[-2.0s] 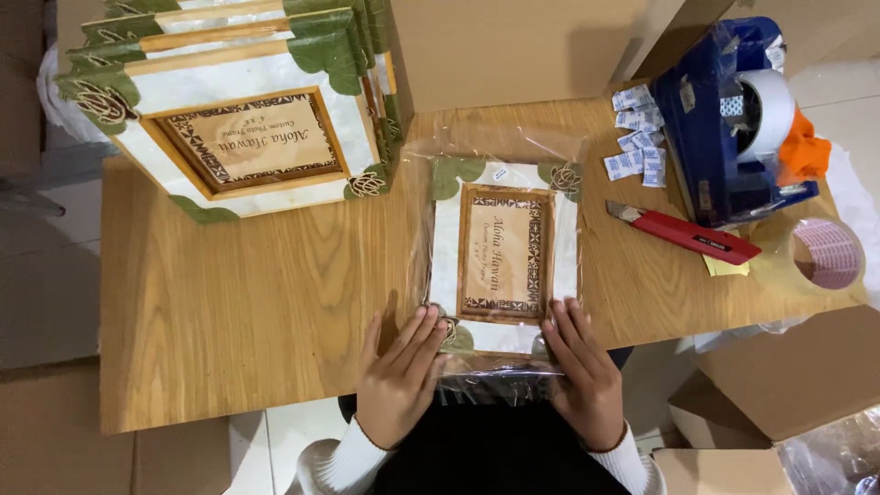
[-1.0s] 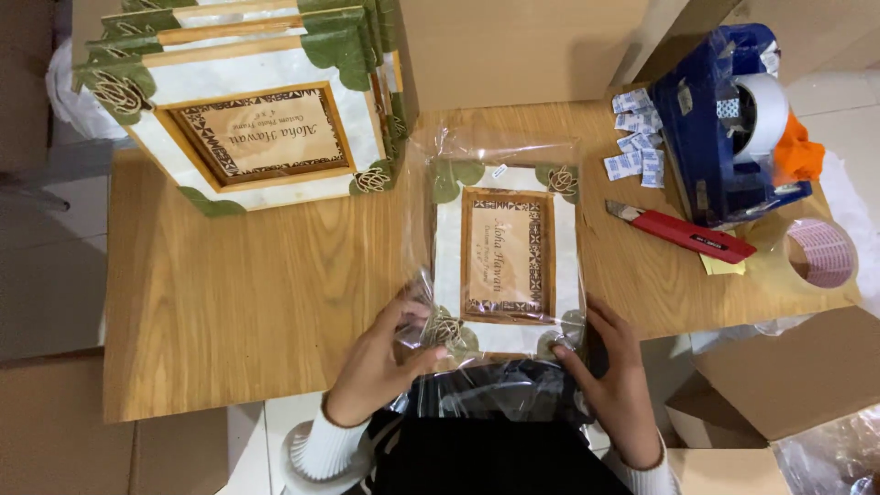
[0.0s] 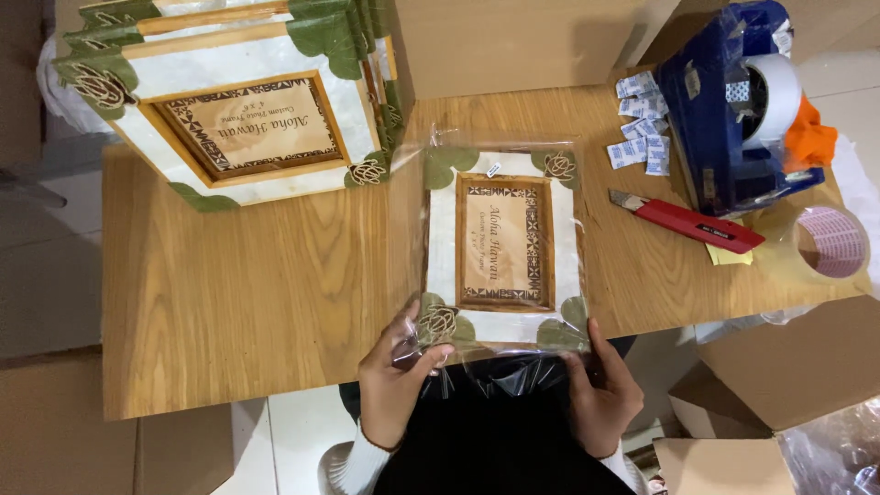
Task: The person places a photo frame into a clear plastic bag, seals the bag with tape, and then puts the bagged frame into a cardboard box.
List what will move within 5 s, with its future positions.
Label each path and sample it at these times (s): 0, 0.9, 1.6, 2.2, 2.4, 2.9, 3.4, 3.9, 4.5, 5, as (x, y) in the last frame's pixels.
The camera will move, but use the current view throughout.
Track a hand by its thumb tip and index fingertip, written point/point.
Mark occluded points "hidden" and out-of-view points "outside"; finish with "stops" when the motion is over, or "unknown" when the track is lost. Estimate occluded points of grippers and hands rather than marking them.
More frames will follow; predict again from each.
white and green photo frame: (503, 245) (505, 255) (548, 239) (505, 260) (501, 263) (492, 269) stops
clear plastic bag: (492, 267) (486, 276) (516, 267) (495, 283) (491, 284) (481, 294) stops
left hand: (448, 351)/(420, 316) (414, 294)/(428, 253) (418, 276)/(440, 238) (456, 380)/(411, 274) (456, 379)/(413, 279) (414, 333)/(398, 281) (385, 257)/(377, 218) (389, 260)/(382, 220) (385, 255)/(392, 223) (396, 253)/(353, 207)
right hand: (569, 352)/(596, 325) (559, 358)/(570, 302) (574, 371)/(576, 345) (553, 370)/(601, 290) (551, 370)/(605, 297) (553, 380)/(584, 309) (463, 293)/(446, 271) (394, 271)/(398, 258) (395, 212)/(412, 206) (576, 234)/(556, 202)

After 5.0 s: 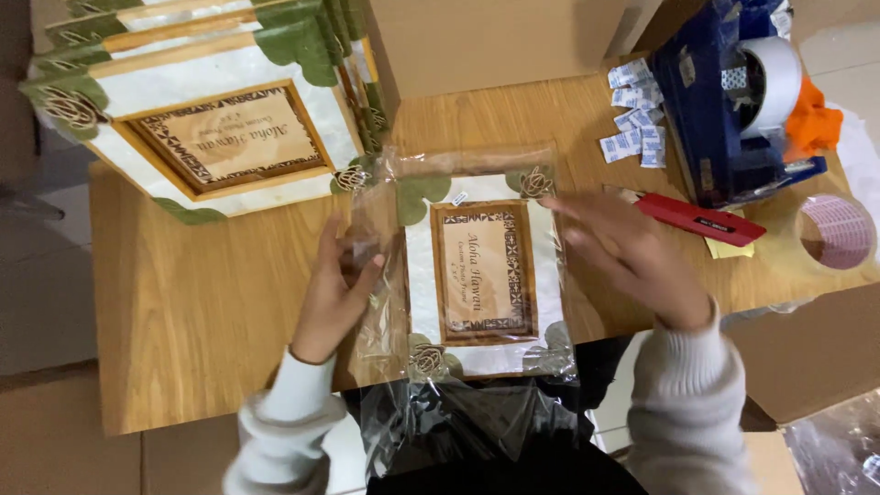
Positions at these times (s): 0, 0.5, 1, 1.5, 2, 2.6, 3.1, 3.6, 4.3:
white and green photo frame: (484, 272) (484, 272) (484, 272) (484, 272) (481, 270) (477, 265) (479, 259) stops
clear plastic bag: (469, 297) (470, 299) (466, 294) (466, 294) (467, 292) (464, 281) stops
left hand: (383, 257)/(339, 211) (390, 214)/(388, 212) (396, 205)/(388, 189) (400, 204)/(391, 195) (426, 363)/(394, 268) (441, 372)/(414, 301) (444, 375)/(395, 289) (418, 373)/(397, 280) (394, 223)/(394, 183)
right hand: (565, 233)/(543, 201) (572, 300)/(569, 286) (573, 300)/(564, 283) (529, 392)/(559, 292) (527, 378)/(554, 297) (531, 363)/(555, 312) (529, 364)/(570, 308) (559, 383)/(569, 311) (553, 269)/(559, 229)

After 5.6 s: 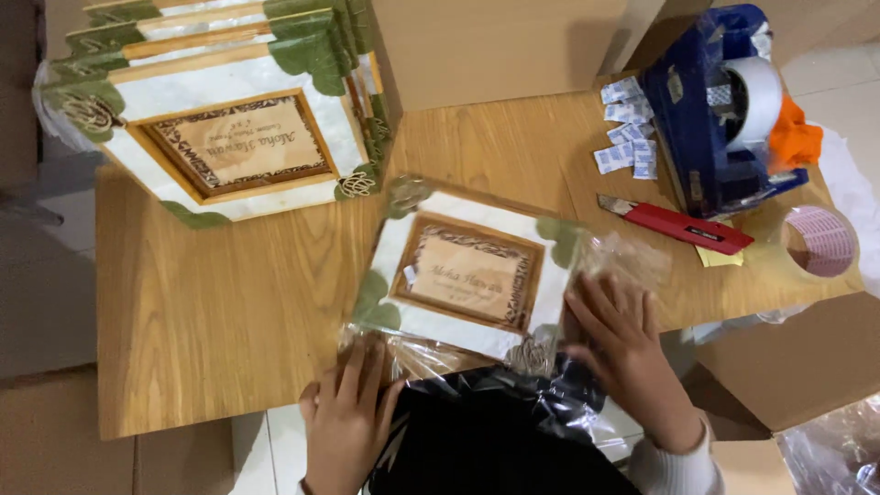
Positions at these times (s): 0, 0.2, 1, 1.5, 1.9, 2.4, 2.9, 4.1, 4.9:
white and green photo frame: (467, 272) (460, 255) (466, 246) stops
clear plastic bag: (495, 293) (490, 274) (501, 272) (501, 272) (504, 270) (496, 272) (493, 272) (507, 255) (510, 249)
left hand: (402, 379)/(380, 341) (418, 389)/(391, 348) (434, 393)/(411, 348) (451, 374)/(453, 339) (452, 377)/(456, 342) (428, 387)/(441, 354) (424, 390)/(438, 355) (384, 335)/(391, 326) (382, 318)/(392, 312)
right hand: (576, 345)/(571, 291) (577, 272)/(576, 232) (493, 372)/(472, 345) (555, 285)/(562, 230) (562, 278)/(562, 232) (555, 280)/(563, 232) (549, 289)/(551, 242) (559, 333)/(544, 319) (611, 307)/(599, 298)

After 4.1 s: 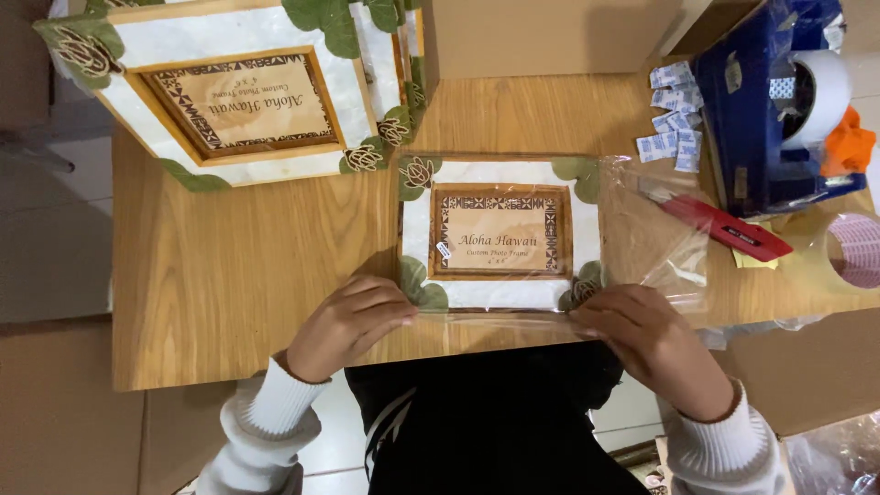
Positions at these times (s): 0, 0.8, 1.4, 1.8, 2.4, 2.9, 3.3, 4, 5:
left hand: (407, 321)/(414, 312) (405, 303)/(415, 297) (415, 279)/(422, 268) (377, 293)/(376, 265) (388, 298)/(385, 295) (393, 284)/(377, 298) (392, 282)/(379, 295) (396, 312)/(387, 296) (397, 304)/(393, 308)
right hand: (592, 330)/(576, 314) (640, 305)/(628, 295) (488, 304)/(475, 279) (459, 305)/(445, 271) (460, 307)/(442, 273) (453, 300)/(441, 274) (416, 288)/(391, 279) stops

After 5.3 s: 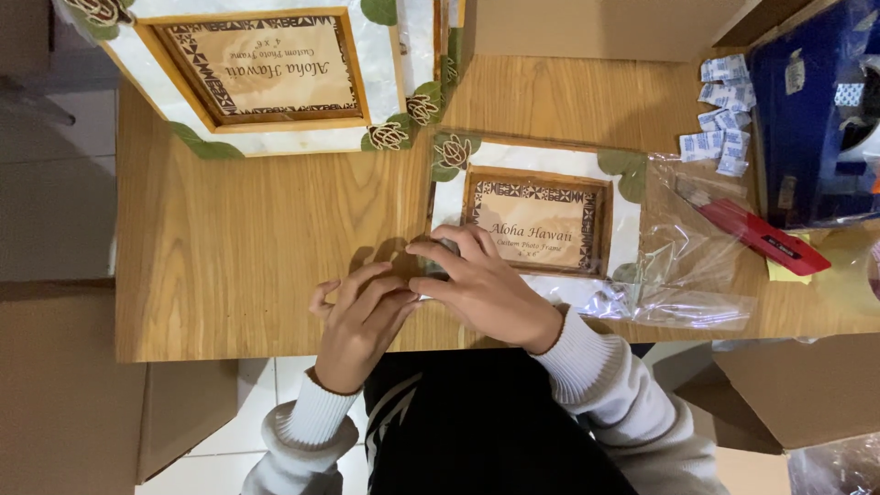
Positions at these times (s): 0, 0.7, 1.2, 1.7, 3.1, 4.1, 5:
right hand: (434, 290)/(412, 290) (443, 293)/(419, 293) (442, 291)/(416, 287) (439, 284)/(420, 258) (437, 368)/(430, 356) (437, 329)/(441, 325) (499, 263)/(491, 241)

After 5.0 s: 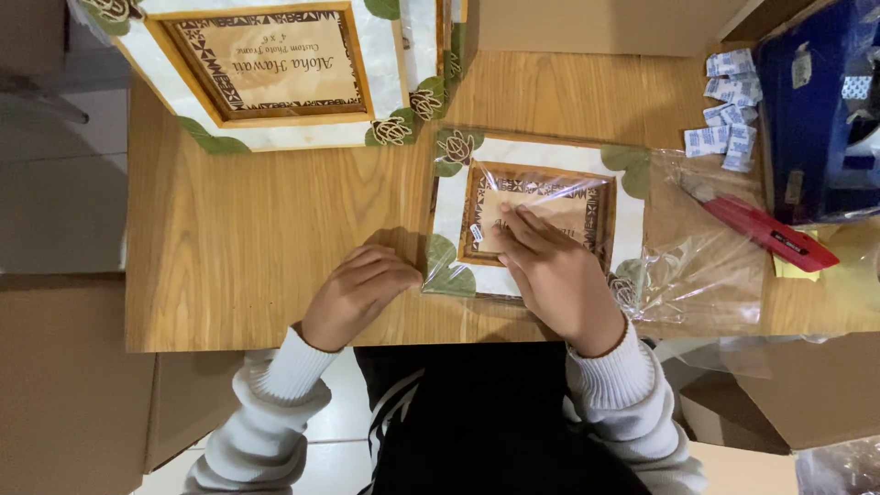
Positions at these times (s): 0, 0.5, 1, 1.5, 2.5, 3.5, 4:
left hand: (411, 280)/(424, 282) (425, 283)/(423, 271) (447, 301)/(442, 253) (433, 310)/(444, 301) (458, 318)/(450, 308) (457, 296)/(441, 299) (427, 285)/(424, 268)
right hand: (502, 256)/(495, 235) (504, 260)/(496, 240) (513, 266)/(500, 246) (519, 263)/(504, 243) (505, 309)/(521, 309) (504, 284)/(523, 291) (503, 280)/(522, 283)

